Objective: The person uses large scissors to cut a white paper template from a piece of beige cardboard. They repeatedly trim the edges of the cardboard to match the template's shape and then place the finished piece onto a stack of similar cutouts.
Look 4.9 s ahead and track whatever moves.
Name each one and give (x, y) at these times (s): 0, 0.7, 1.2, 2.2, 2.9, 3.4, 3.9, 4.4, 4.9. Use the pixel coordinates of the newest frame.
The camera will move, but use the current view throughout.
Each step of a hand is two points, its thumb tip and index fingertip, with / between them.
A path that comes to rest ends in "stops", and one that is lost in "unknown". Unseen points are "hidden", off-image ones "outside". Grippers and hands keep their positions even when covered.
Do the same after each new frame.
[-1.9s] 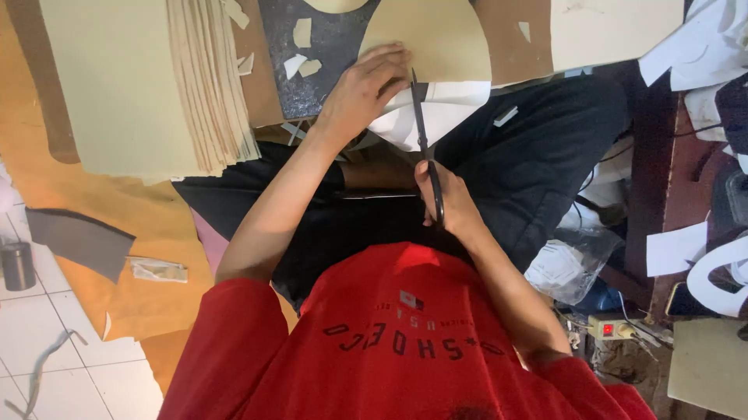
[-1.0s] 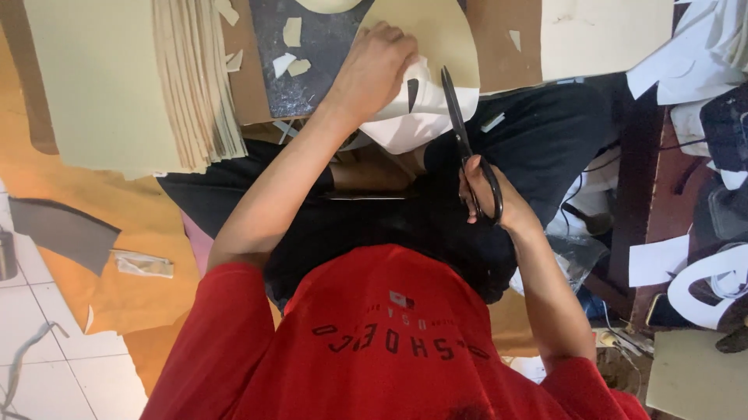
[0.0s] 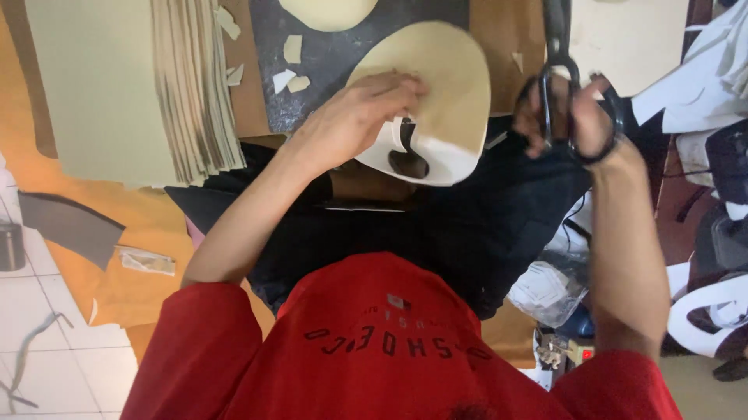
large black scissors: (560, 64) (491, 129) (420, 173) (425, 189) (418, 182) (410, 164) (431, 160) (445, 161) (523, 34)
beige and white shoe upper: (421, 103) (386, 87) (382, 88) (405, 81) stops
left hand: (394, 103)/(411, 116) (375, 116)/(381, 77) (372, 112)/(375, 82) (395, 75)/(402, 69) (396, 72)/(402, 66) (390, 77)/(393, 64) (388, 79)/(402, 65) (381, 88)/(401, 66) (424, 6)/(432, 12)
right hand: (603, 82)/(536, 109) (466, 142)/(477, 159) (413, 189)/(403, 205) (435, 204)/(404, 220) (449, 196)/(405, 221) (432, 183)/(397, 206) (456, 168)/(425, 197) (457, 175)/(446, 195) (516, 66)/(549, 43)

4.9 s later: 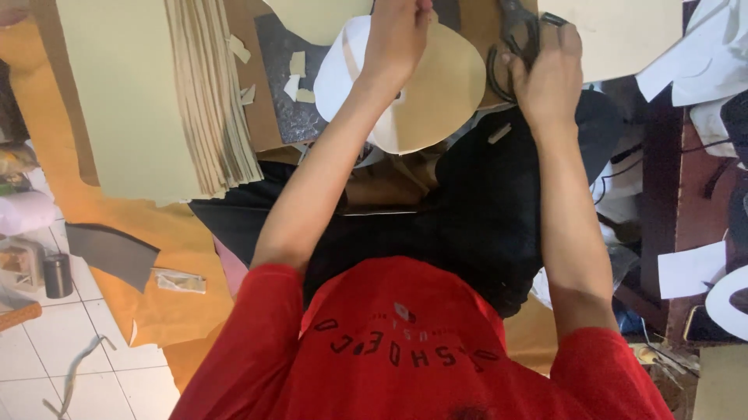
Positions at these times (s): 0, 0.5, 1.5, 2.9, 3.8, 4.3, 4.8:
large black scissors: (514, 26) (510, 19) (510, 19) (510, 19) (510, 19) (510, 19) (501, 10)
beige and white shoe upper: (400, 84) (390, 90) (491, 41) outside outside outside outside
beige and white shoe upper: (318, 18) (318, 18) (318, 18) (318, 18) (318, 18) (318, 18) outside
right hand: (510, 55)/(540, 29) (442, 115)/(456, 148) (540, 52)/(556, 36) outside outside outside (503, 51)/(530, 30)

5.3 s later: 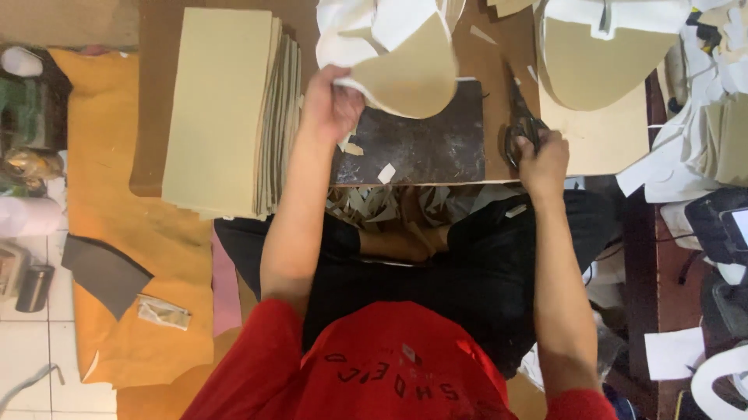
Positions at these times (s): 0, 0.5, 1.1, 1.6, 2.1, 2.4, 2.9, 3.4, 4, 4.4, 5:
large black scissors: (521, 117) (526, 140) (510, 140) (482, 210) (459, 221) (458, 216) (454, 217) (450, 223) (430, 214) (430, 213) (485, 206)
beige and white shoe upper: (392, 56) (423, 139) (439, 167) (433, 156) stops
left hand: (352, 71)/(352, 69) (433, 202)/(426, 179) (416, 161)/(414, 147) (434, 171)/(438, 155) (430, 151)/(438, 145) (434, 157)/(435, 155) (433, 155)/(432, 152) (420, 163)/(421, 157) (417, 162)/(413, 160) (416, 160)/(412, 161) (414, 152)/(423, 153)
right hand: (521, 139)/(537, 136) (442, 155)/(482, 128) (465, 153)/(486, 113) (484, 214)/(463, 227) (471, 222)/(456, 252) (465, 215)/(452, 248) (452, 223)/(453, 250) (450, 230)/(454, 260) (422, 223)/(425, 246) (418, 222)/(424, 244) (473, 219)/(475, 234)

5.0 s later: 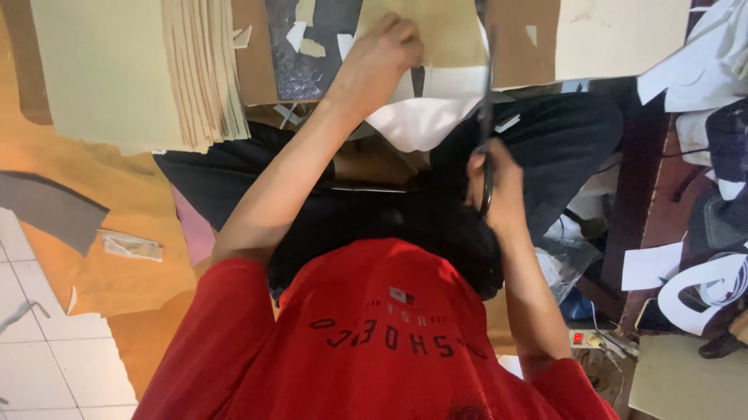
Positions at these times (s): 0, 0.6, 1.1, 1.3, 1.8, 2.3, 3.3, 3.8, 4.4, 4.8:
large black scissors: (487, 128) (508, 94) (454, 151) (455, 146) (440, 144) (422, 138) (459, 118) (481, 113) (555, 0) (578, 10)
beige and white shoe upper: (423, 64) (399, 43) (396, 61) (397, 62) (394, 64) (394, 63) (394, 62) (396, 58) (402, 66) (402, 66)
left hand: (398, 53)/(411, 55) (401, 41)/(391, 33) (410, 69)/(391, 70) (403, 66)/(400, 69) (394, 60)/(389, 71) (390, 60)/(388, 73) (385, 70)/(384, 77) (383, 66)/(380, 70) unknown
right hand: (473, 149)/(473, 164) (407, 105)/(433, 72) (436, 171)/(412, 188) (443, 168)/(411, 196) (440, 169)/(397, 194) (415, 162)/(385, 190) (466, 136)/(436, 172) (467, 144)/(459, 167) (528, 42)/(561, 22) (496, 74)/(504, 70)

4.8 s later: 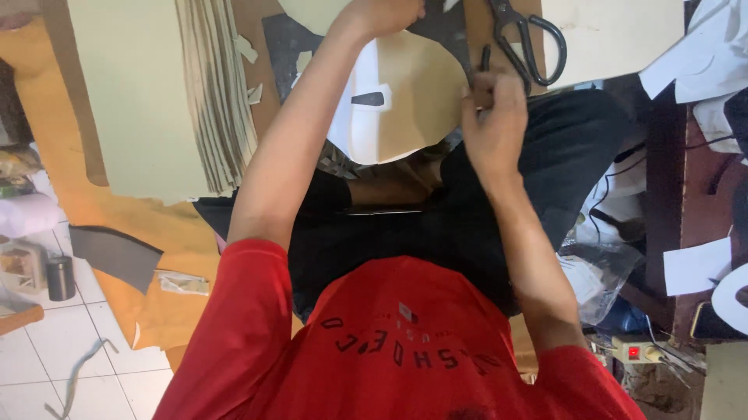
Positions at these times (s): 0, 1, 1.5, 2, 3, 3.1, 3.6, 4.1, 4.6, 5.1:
beige and white shoe upper: (388, 96) (411, 85) (408, 83) (405, 85) (386, 111) (389, 100) (376, 80) (401, 99) (532, 65) (561, 34)
left hand: (414, 1)/(423, 16) (384, 86)/(348, 62) (398, 79)/(377, 70) (393, 98)/(379, 72) (240, 87)/(360, 112) (257, 75)/(333, 53) (360, 101)/(377, 90) (370, 105)/(374, 82) (415, 100)/(385, 46) (499, 40)/outside
right hand: (470, 90)/(477, 85) (437, 82)/(461, 9) (411, 61)/(445, 63) (411, 89)/(441, 58) (451, 90)/(429, 90) (449, 113)/(421, 148) (439, 80)/(444, 77) (423, 100)/(434, 81) (516, 68)/(616, 13) (666, 15)/outside

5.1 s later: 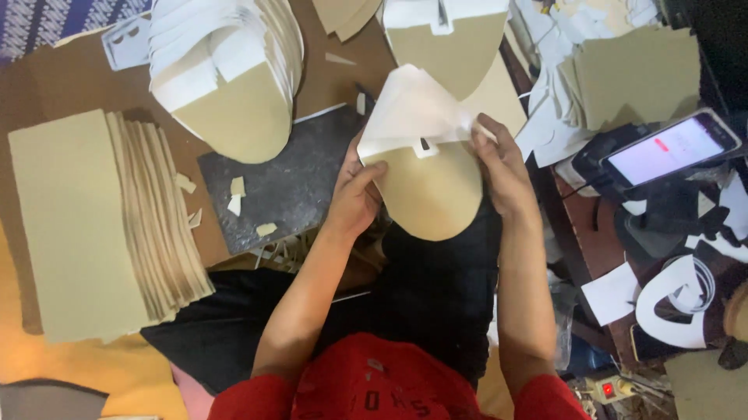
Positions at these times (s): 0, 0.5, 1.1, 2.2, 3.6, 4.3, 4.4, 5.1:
large black scissors: (399, 136) (399, 136) (399, 136) (420, 146) (340, 265) (330, 258) (328, 258) (343, 271)
beige and white shoe upper: (423, 152) (451, 69) (450, 36) (422, 50) hidden hidden hidden hidden
beige and white shoe upper: (224, 91) (224, 91) (224, 91) (199, 147) (310, 204) (303, 206) stops
left hand: (382, 161)/(369, 126) (401, 69)/(394, 59) (402, 25)/(387, 32) (145, 116)/(133, 91) (305, 216)/(303, 203) (293, 215)/(291, 212) (293, 215)/(291, 212) (268, 207)/(287, 203)
right hand: (482, 135)/(481, 117) (500, 53)/(507, 42) (487, 20)/(517, 6) (407, 180)/(425, 182) (349, 267)/(350, 299) (334, 263)/(342, 289) (332, 264)/(344, 290) (349, 300)/(356, 304)

